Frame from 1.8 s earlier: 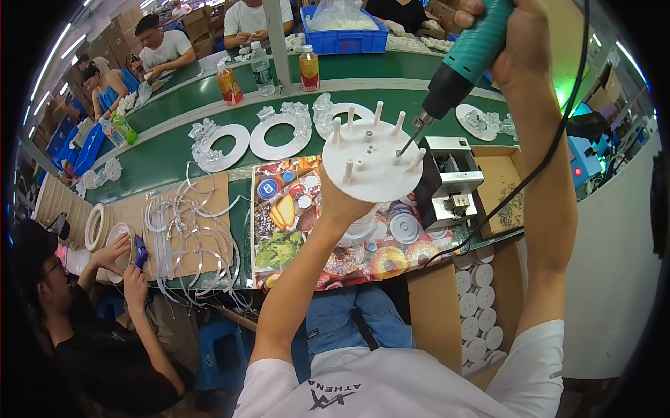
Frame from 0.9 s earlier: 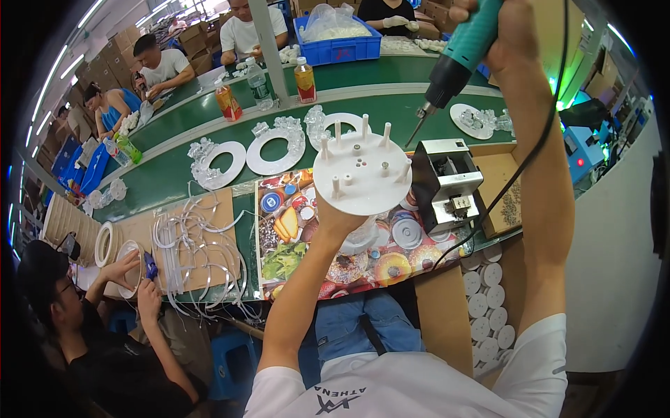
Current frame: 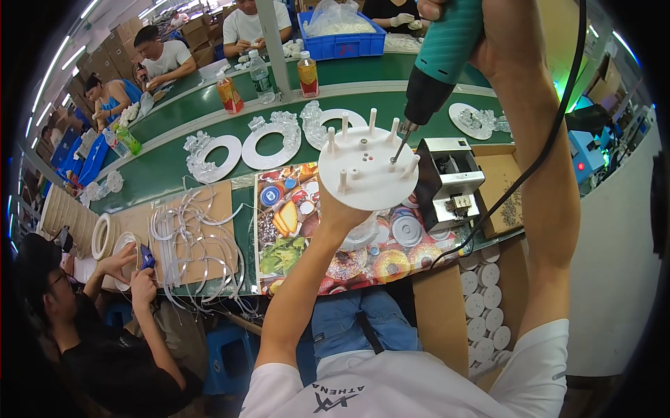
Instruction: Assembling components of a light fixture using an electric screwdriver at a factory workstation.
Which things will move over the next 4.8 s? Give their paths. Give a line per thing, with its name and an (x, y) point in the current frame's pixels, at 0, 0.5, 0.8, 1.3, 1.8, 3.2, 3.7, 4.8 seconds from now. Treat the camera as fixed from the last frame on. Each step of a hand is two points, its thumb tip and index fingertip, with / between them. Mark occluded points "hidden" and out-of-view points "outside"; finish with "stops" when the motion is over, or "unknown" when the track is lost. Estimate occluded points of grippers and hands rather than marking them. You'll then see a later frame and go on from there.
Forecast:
teal electric screwdriver: (445, 52) (449, 55) (464, 58) (485, 48) (444, 55) (428, 63) (425, 61) (504, 169)
clear column with white pegged base: (368, 169) (368, 170) (373, 170) (367, 171) (367, 170) (367, 172) (362, 166) (329, 166)
left hand: (385, 191)/(361, 151) (387, 192)/(356, 148) (390, 190)/(356, 146) (388, 192)/(356, 148) (370, 183)/(372, 158) (383, 190)/(378, 157) (367, 178)/(369, 154) (362, 172)/(359, 168)
right hand: outside outside outside outside outside outside outside (486, 166)/(493, 149)

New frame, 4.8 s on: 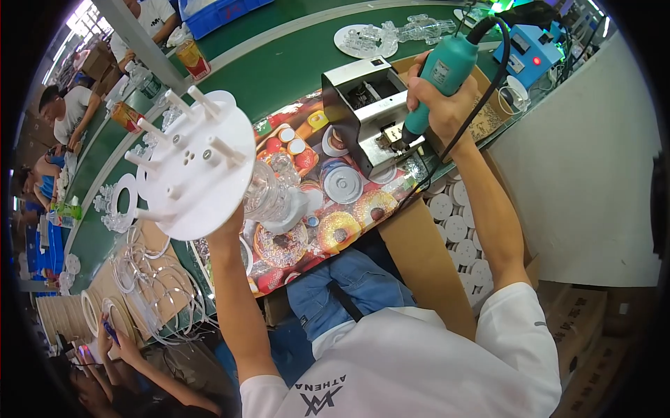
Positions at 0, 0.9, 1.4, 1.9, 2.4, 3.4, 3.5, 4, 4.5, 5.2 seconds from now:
teal electric screwdriver: (440, 82) (90, 39) (75, 68) (85, 74) (100, 68) hidden hidden (412, 101) (349, 78) (348, 68)
clear column with white pegged base: (201, 167) (244, 148) (251, 144) (252, 145) (251, 146) (237, 141) (210, 142) (183, 22) (241, 74) (221, 79)
clear plastic column: (424, 29) (424, 29) (424, 29) (424, 29) (424, 29) (424, 29) (424, 29) (424, 29) (424, 29) (406, 29)
left hand: (242, 155)/(239, 151) (257, 159)/(247, 134) (282, 156)/(243, 120) (283, 157)/(243, 119) (280, 159)/(240, 125) (259, 150)/(227, 126) (232, 142)/(200, 126) (201, 11)/outside (266, 60)/(265, 54) (255, 89)/(246, 67)

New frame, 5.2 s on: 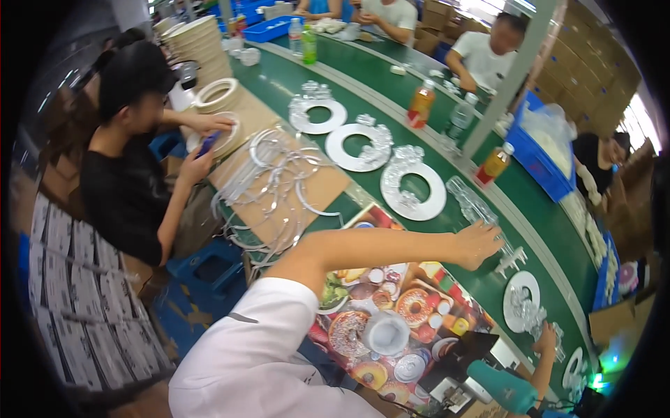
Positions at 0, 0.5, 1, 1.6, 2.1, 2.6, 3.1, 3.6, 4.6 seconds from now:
clear plastic column: (552, 336) (580, 337) outside outside outside (337, 329) (325, 259) (312, 290) (342, 395)
left hand: (479, 256)/(497, 241) (348, 290)/(360, 268) outside (347, 388)/(365, 384) (327, 329)/(362, 313) (387, 281)/(398, 283) (269, 208)/(296, 167) (309, 247)/(324, 219) (310, 407)/(339, 399)
right hand: (531, 351)/(546, 323) (581, 334)/(583, 333) unknown

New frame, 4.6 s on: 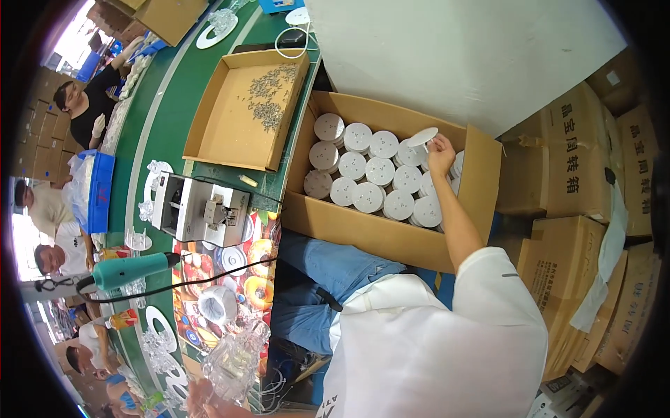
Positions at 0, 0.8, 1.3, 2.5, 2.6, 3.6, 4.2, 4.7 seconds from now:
teal electric screwdriver: (131, 270) (131, 270) (131, 270) (131, 270) (131, 270) (139, 259) (158, 201) (164, 193)
clear plastic column: (236, 361) (281, 273) (288, 262) (282, 266) (274, 274) (169, 360) (189, 319) (203, 308)
white pegged base disc: (423, 137) (379, 210) (384, 210) (326, 227) (314, 235) (137, 380) (162, 333) (176, 327)
left hand: (215, 408)/(197, 396) (327, 227)/(326, 230) (338, 205)/(339, 211) (311, 226)/(301, 222) (309, 228)/(298, 225) (151, 358)/(133, 349) (166, 322)/(160, 312) (170, 326)/(162, 314)
right hand: (428, 142)/(435, 133) (395, 179)/(385, 173) (386, 192)/(377, 185) (299, 223)/(289, 213) (287, 232)/(275, 221) (148, 271)/(133, 255) (163, 212)/(140, 185) (169, 203)/(152, 184)

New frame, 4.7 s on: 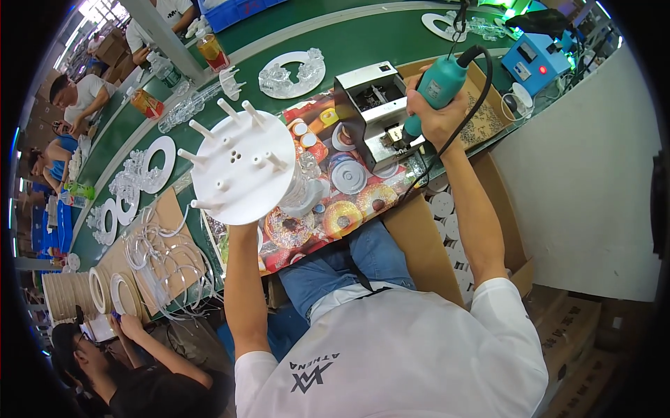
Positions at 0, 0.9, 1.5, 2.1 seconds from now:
teal electric screwdriver: (435, 92) outside (145, 13) (134, 34)
clear plastic column: (300, 183) (295, 194) stops
white pegged base disc: (243, 167) (280, 140) (283, 141) (277, 138)
left hand: (242, 160)/(243, 142) (307, 159)/(272, 119) (310, 163)/(271, 120) (304, 157)/(260, 116)

